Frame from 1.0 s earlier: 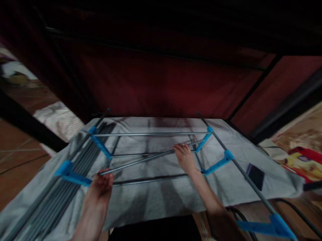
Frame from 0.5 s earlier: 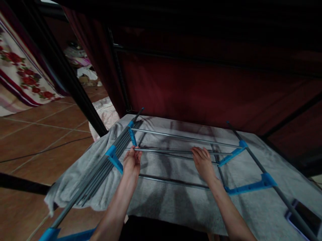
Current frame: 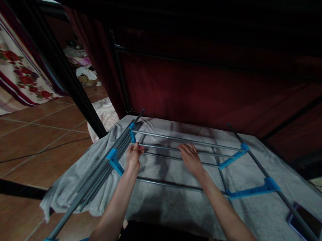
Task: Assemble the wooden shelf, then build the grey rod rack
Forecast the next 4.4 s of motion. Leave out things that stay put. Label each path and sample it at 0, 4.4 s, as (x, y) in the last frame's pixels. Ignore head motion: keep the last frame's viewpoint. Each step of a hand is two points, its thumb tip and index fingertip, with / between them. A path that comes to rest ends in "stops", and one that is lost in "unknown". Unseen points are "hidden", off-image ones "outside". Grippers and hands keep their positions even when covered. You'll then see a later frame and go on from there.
left hand: (139, 143)/(139, 146) (128, 132)/(132, 137)
right hand: (183, 153)/(177, 148) (135, 140)/(137, 139)

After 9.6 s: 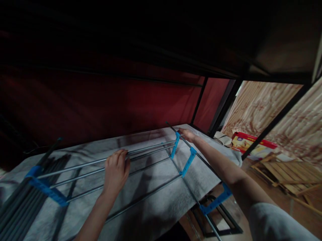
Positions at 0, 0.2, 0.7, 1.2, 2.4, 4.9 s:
grey rod rack frame with blue connectors: (136, 179) (133, 182) (136, 182) (136, 181) (127, 193) (133, 187)
grey metal rod: (131, 157) (127, 162) (130, 161) (130, 161) (123, 165) (126, 161)
left hand: (129, 161)/(129, 152) (150, 149)/(150, 144) (153, 146)/(153, 146) (153, 147)/(153, 147) (143, 152)/(139, 150) unknown
right hand: (177, 128)/(175, 130) (176, 134)/(173, 137) (174, 134)/(174, 138) (174, 134)/(173, 137) (172, 136)/(172, 140) (171, 155)/(170, 155)

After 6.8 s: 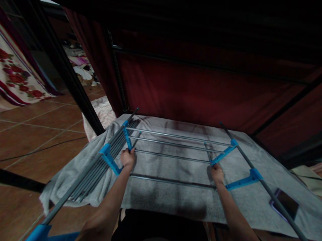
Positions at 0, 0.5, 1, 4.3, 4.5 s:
left hand: (133, 149)/(130, 151) (133, 149)/(131, 152) (136, 160)/(132, 153) unknown

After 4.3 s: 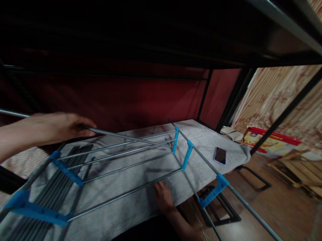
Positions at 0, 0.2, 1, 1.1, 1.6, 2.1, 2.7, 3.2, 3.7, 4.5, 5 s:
grey metal rod: hidden hidden (123, 180) (124, 180) (125, 181) (128, 177) (129, 172) (128, 167) (129, 164) stops
right hand: (158, 190)/(152, 189) (158, 190)/(153, 189) (162, 181)/(159, 183) (163, 177)/(161, 177) (170, 156)/(170, 158) (164, 152)/(165, 156) (164, 151)/(166, 154) (170, 152)/(170, 151) (175, 150)/(174, 144) (168, 156)/(170, 149) (150, 159)/(147, 157)

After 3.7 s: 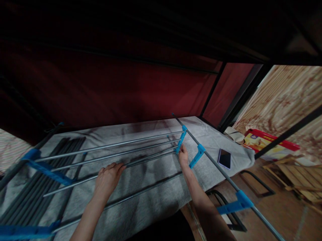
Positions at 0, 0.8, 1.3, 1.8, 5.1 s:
grey rod rack frame with blue connectors: (138, 172) (133, 180) (133, 179) (135, 179) (132, 180)
left hand: (123, 168)/(123, 167) (125, 166)/(124, 167) (115, 169)/(117, 166) (36, 184)/(61, 178) (41, 177)/(58, 177)
right hand: (179, 150)/(178, 144) (172, 157)/(174, 150) (151, 159)/(148, 157) (151, 159)/(148, 156) (67, 181)/(58, 182)

